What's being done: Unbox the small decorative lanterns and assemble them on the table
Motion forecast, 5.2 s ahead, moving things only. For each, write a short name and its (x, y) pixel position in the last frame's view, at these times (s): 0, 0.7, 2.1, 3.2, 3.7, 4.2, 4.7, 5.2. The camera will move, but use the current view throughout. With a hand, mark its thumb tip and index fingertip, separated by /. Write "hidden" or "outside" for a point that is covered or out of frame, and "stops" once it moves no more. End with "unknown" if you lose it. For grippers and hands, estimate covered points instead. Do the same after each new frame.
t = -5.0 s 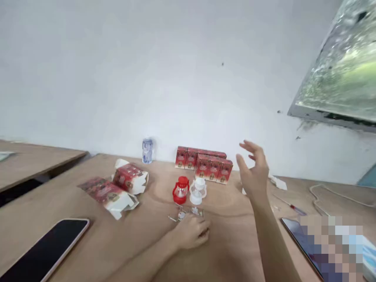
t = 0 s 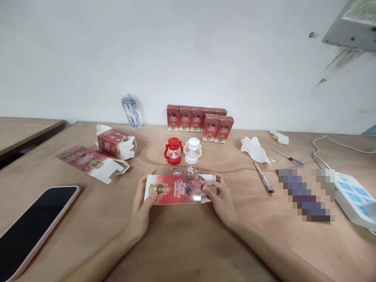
red printed lantern box: (176, 189) (178, 185) (194, 197) (191, 204) (192, 208) (80, 138) (87, 146) (87, 146)
small red lantern: hidden (236, 170) (234, 171) (234, 171) (234, 171) (234, 171) (233, 169) (207, 203)
left hand: (156, 188)/(153, 173) (158, 190)/(151, 182) (173, 217)/(165, 193) (164, 209)/(173, 195) (168, 219)/(184, 215) (73, 151)/(60, 150) (62, 148)/(18, 141) (205, 226)/(203, 197)
right hand: (204, 183)/(204, 188) (251, 158)/(250, 159) (208, 204)/(194, 198) (211, 203)/(199, 195) (212, 209)/(200, 205) (217, 195)/(222, 195) (221, 173)/(242, 158) (202, 204)/(216, 177)

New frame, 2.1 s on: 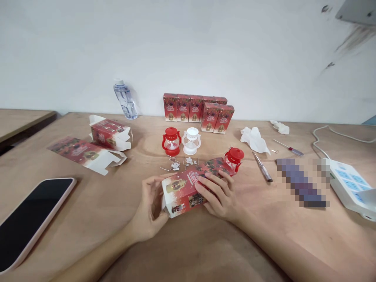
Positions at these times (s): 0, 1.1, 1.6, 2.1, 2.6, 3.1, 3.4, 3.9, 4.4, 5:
red printed lantern box: (193, 188) (190, 195) (191, 199) (68, 126) (75, 135) stops
small red lantern: (233, 161) (233, 161) (233, 161) (233, 161) (232, 160) (206, 193) (193, 184) (183, 184) (184, 190) (194, 202)
bent wire lantern handle: hidden hidden hidden hidden hidden (206, 183) (207, 174) (204, 184) (209, 179) (214, 208)
left hand: (172, 208)/(163, 185) (162, 200)/(171, 186) (167, 209)/(182, 206) (62, 141)/(48, 140) (52, 139)/(1, 132) (204, 216)/(202, 188) (188, 198)/(183, 185) (175, 187)/(172, 180) (170, 184)/(171, 181) (183, 191)/(185, 189)
right hand: (207, 195)/(193, 189) (210, 194)/(198, 185) (211, 199)/(198, 196) (216, 185)/(221, 185) (220, 164)/(242, 149) (201, 195)/(215, 168) (211, 182)/(209, 181) (205, 196)/(205, 206) (216, 168)/(213, 177) (212, 178)/(208, 200)

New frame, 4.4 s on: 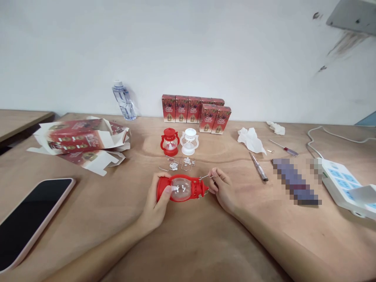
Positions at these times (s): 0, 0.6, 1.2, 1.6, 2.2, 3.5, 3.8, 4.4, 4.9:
small red lantern: (182, 189) (191, 200) (192, 205) (190, 202) (190, 202) (190, 203) (181, 192) (177, 183) (164, 185)
bent wire lantern handle: (206, 178) (210, 206) (212, 212) (210, 208) (209, 208) (207, 208) (210, 210) (200, 209) (203, 188)
white battery cover: hidden hidden hidden hidden hidden hidden hidden (160, 187) (170, 187)
left hand: (169, 183)/(169, 180) (180, 190)/(182, 188) (183, 191)/(185, 192) (181, 189)/(183, 190) (180, 188)/(182, 191) (179, 190)/(180, 191) (170, 181)/(170, 181) (177, 189)/(162, 176) (172, 184)/(168, 175)
right hand: (213, 167)/(210, 177) (208, 177)/(205, 198) (209, 182)/(214, 203) (213, 181)/(214, 203) (214, 182)/(213, 205) (208, 182)/(219, 203) (217, 188)/(225, 206) (208, 197)/(205, 208) (203, 168)/(208, 173)

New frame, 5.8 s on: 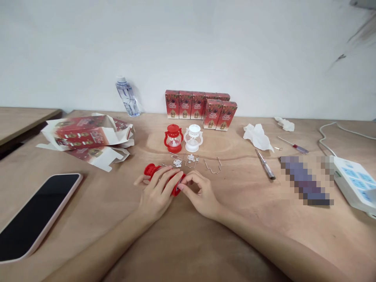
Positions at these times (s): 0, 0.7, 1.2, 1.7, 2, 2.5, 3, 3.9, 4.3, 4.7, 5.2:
small red lantern: (165, 178) (159, 174) (159, 175) (160, 176) (159, 176) (159, 176) (158, 179) (158, 180) (162, 180) (162, 189) (164, 189)
white battery cover: (175, 182) (169, 175) (170, 177) (173, 180) (173, 181) hidden hidden hidden (177, 183) (180, 187) (182, 187)
left hand: (175, 183)/(183, 173) (166, 175)/(169, 165) (169, 176)/(170, 165) (171, 179)/(176, 169) (169, 179)/(178, 169) (172, 179)/(181, 170) (172, 180)/(179, 172) (172, 179)/(178, 170) (174, 184)/(176, 166) (176, 185)/(177, 175) (177, 184)/(180, 174)
right hand: (179, 185)/(182, 191) (209, 166)/(208, 167) (207, 164)/(210, 159) (176, 181)/(176, 185) (178, 181)/(176, 184) (177, 184)/(178, 187) (176, 183)/(179, 188) (179, 183)/(179, 190) (181, 179)/(181, 184) (180, 180)/(182, 187) (181, 180)/(184, 187)

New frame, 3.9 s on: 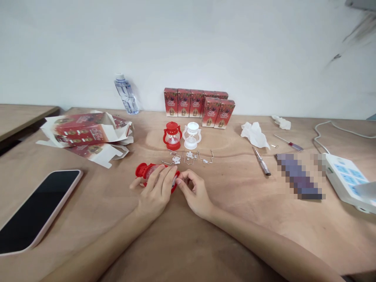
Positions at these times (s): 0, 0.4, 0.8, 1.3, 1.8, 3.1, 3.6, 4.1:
small red lantern: (157, 175) (161, 176) (161, 184) (164, 185) (164, 182) (163, 180) stops
white battery cover: hidden (177, 178) (179, 183) (180, 182) (191, 169) (202, 155) stops
left hand: (171, 175)/(177, 166) (173, 179)/(175, 163) stops
right hand: (178, 178)/(178, 185) (180, 175)/(179, 179) (179, 176)/(181, 182) (180, 175)/(182, 182) (195, 163)/(193, 170) (176, 184)/(179, 187) stops

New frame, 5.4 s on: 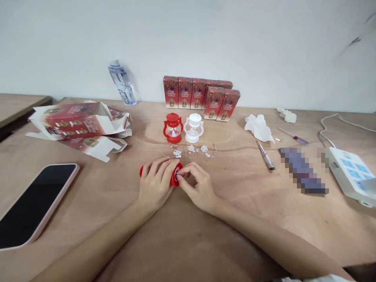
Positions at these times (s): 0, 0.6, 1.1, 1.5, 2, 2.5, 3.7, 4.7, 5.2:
small red lantern: (163, 173) (155, 164) (171, 175) (183, 183) (184, 186) (186, 191) (211, 130) stops
right hand: (181, 176)/(178, 180) (183, 173)/(178, 177) (186, 164)/(191, 178) (211, 148)/(214, 152) (213, 148)/(213, 153) (179, 187)/(173, 170) (193, 172)/(187, 157) (184, 184)/(172, 174) (184, 184)/(172, 174)

